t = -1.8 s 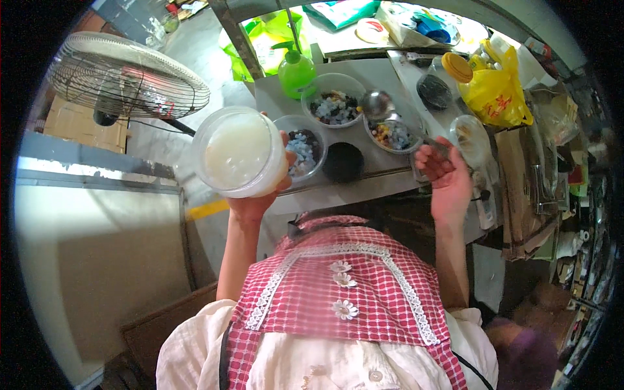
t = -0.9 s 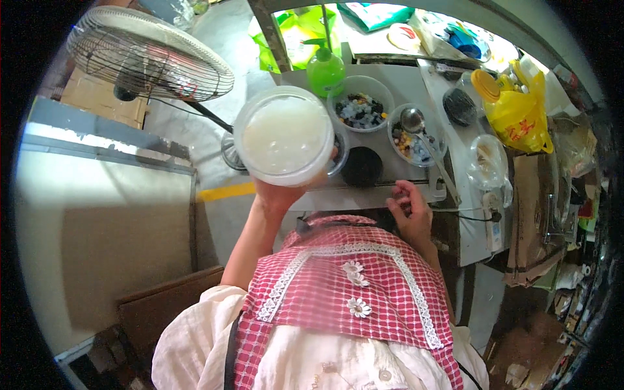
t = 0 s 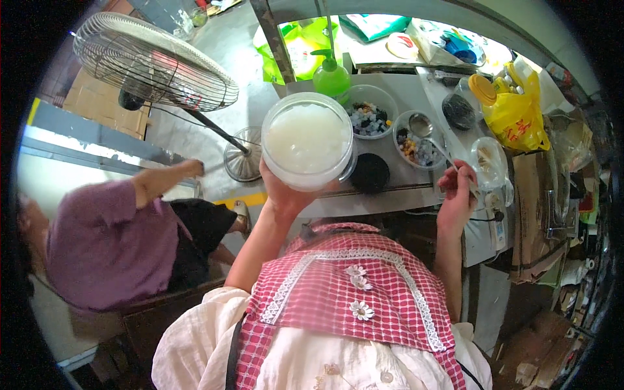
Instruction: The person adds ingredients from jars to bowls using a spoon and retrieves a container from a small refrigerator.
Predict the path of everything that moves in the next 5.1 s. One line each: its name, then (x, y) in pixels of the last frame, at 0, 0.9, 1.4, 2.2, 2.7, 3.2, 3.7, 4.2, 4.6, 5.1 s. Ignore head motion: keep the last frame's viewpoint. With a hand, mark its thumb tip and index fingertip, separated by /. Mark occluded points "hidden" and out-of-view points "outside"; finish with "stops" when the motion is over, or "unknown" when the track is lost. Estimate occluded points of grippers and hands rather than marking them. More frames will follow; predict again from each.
clear plastic jar of white jelly: (307, 142) (334, 150) (332, 143) (311, 134) (286, 138) (302, 144) (302, 146) (277, 142) (255, 146) (282, 141)
long metal spoon: (444, 153) (398, 149) (415, 117) (441, 84) (397, 110) (360, 128) (361, 125) (387, 92) (361, 143) (397, 104)
left hand: (269, 141)/(310, 124) (297, 147)/(322, 127) (286, 128)/(328, 113) (262, 134)/(305, 113) (243, 144)/(281, 120) (256, 145)/(292, 119) (281, 158)/(290, 124) (233, 154)/(271, 126) (220, 157)/(256, 130) (237, 149)/(274, 124)
right hand: (465, 170)/(459, 162) (432, 154)/(421, 153) (474, 97)/(451, 103) (497, 78)/(479, 79) (413, 124)/(406, 119) (408, 136)/(394, 125) (397, 103)/(382, 109) (452, 79)/(429, 79) (383, 149)/(374, 149) (464, 108)/(442, 102)

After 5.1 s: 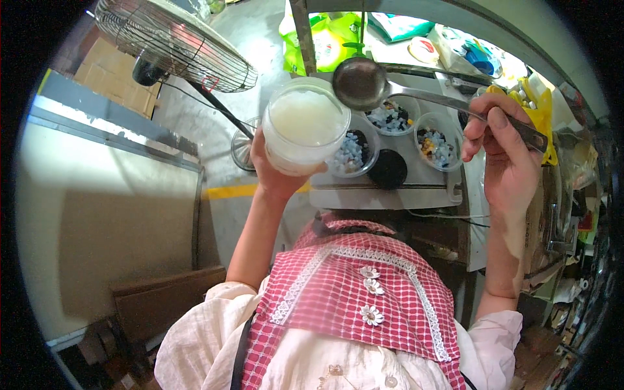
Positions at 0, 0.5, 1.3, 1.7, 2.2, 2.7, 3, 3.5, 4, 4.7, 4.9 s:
clear plastic jar of white jelly: (305, 127) (357, 134) (359, 118) (361, 119) (386, 133) (394, 136) (380, 124) (352, 118) (332, 123) (325, 140) (342, 141)
long metal spoon: (436, 100) (436, 129) (500, 144) (477, 156) (493, 151) (485, 138) (507, 132) (457, 160) (450, 170) stops
black round jar lid: (387, 169) (387, 169) (387, 169) (387, 169) (387, 169) (387, 169) (387, 169) (387, 169) (387, 169) (411, 164) (430, 119)
left hand: (259, 130)/(297, 109) (340, 162)/(343, 110) (325, 110)/(365, 103) (320, 107)/(362, 102) (343, 109)/(379, 106) (351, 117)/(387, 110) (338, 110)/(378, 107) (313, 107)/(356, 99) (296, 113)/(334, 106) (283, 134)/(325, 121) (294, 130)/(338, 119)
right hand: (496, 112)/(476, 104) (469, 133)/(451, 129) (527, 154)/(518, 148) (483, 176)/(480, 167) (526, 176)/(513, 160) (530, 146)/(512, 140) (548, 154)/(536, 144) (464, 194)/(458, 175) (456, 196)/(458, 165) (408, 193)/(403, 128) (426, 174)/(442, 66)

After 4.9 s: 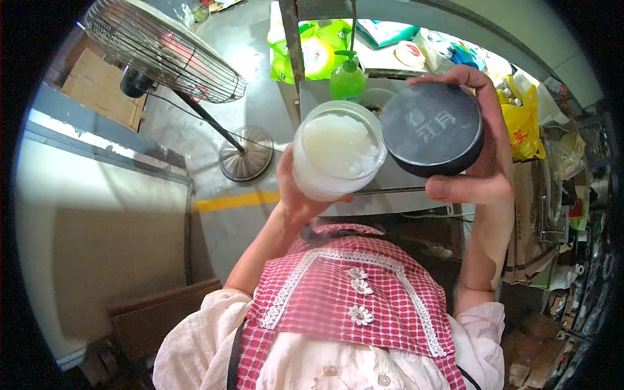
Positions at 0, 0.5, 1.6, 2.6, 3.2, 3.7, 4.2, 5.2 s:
clear plastic jar of white jelly: (337, 150) (366, 151) (467, 84) (418, 230) (391, 312) (363, 300) (341, 309) (512, 182)
black round jar lid: (432, 129) (375, 131) (528, 58) (438, 253) (397, 357) (368, 304) (354, 316) (540, 181)
gray lower refrigerator door: hidden hidden hidden hidden (363, 270) (361, 215) (359, 225) (381, 244)
left hand: (289, 140)/(333, 128) (333, 119)/(381, 117) (416, 52)/(473, 74) (394, 189)/(437, 213) (373, 266)/(403, 283) (324, 213)/(311, 199) (321, 226)/(317, 228) (371, 287)/(357, 275)
right hand: (430, 182)/(442, 76) (395, 185)/(415, 111) (471, 3)/(505, 30) (451, 287)/(473, 171) (425, 336)/(403, 311) (369, 316)/(382, 289) (348, 330)/(369, 304) (524, 185)/(545, 161)

